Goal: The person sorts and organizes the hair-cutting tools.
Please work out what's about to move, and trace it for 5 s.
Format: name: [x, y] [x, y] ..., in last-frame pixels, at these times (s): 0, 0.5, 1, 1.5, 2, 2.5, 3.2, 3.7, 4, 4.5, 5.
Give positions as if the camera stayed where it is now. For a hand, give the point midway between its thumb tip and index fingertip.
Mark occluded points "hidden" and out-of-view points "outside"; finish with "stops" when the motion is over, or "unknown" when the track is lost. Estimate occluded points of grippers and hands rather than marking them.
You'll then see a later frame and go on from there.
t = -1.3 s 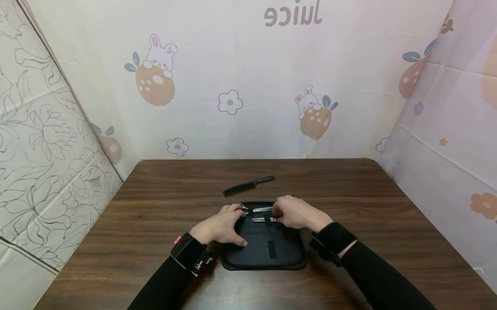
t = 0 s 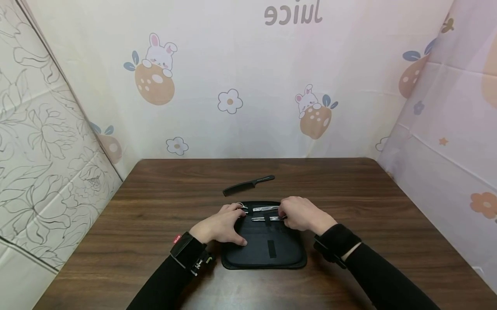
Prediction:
right hand: [291, 220] [290, 220] [288, 220] [286, 220] [285, 220] [282, 219] [279, 219] [283, 219] stops

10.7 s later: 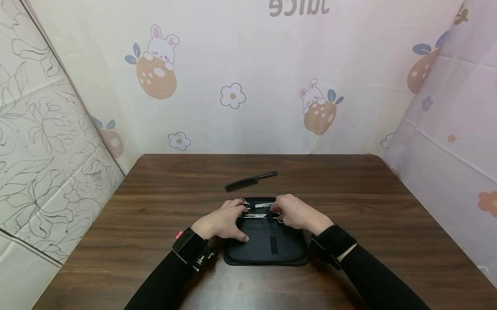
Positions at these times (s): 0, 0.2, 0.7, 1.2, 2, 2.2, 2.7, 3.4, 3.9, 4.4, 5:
left hand: [256, 226] [256, 226] [256, 226] [256, 225] [244, 202] [244, 200] [242, 202] stops
right hand: [284, 214] [284, 214] [284, 213] [290, 209] [297, 200] [296, 200] [296, 202] [298, 202] [296, 202] [296, 202] [297, 198]

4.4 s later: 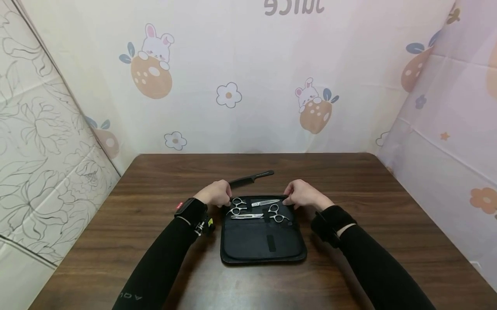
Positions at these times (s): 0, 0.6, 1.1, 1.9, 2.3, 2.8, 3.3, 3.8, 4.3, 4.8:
black zippered tool case: [262, 229] [262, 228] [261, 220] [260, 214] [260, 210] [260, 206] [260, 207] [260, 209] stops
left hand: [236, 202] [236, 199] [236, 191] [239, 186] [239, 184] [239, 183] [239, 185] [240, 189] [251, 191] [253, 196]
right hand: [293, 201] [293, 197] [294, 191] [294, 186] [295, 184] [295, 182] [295, 184] [294, 188] [292, 188] [289, 193]

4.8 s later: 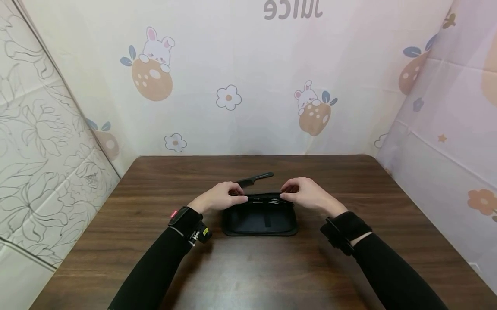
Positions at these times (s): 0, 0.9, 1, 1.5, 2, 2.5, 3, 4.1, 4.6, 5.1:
left hand: [253, 198] [256, 208] [256, 208] [255, 211] [255, 210] [253, 208] [255, 209] stops
right hand: [289, 195] [285, 204] [285, 205] [284, 209] [283, 210] [279, 209] [280, 210] stops

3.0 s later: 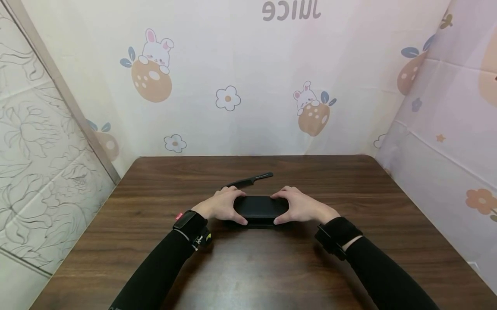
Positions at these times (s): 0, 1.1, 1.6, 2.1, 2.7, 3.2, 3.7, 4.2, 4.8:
right hand: [279, 210] [279, 212] [279, 213] [280, 213] [280, 212] [294, 203] [300, 201] stops

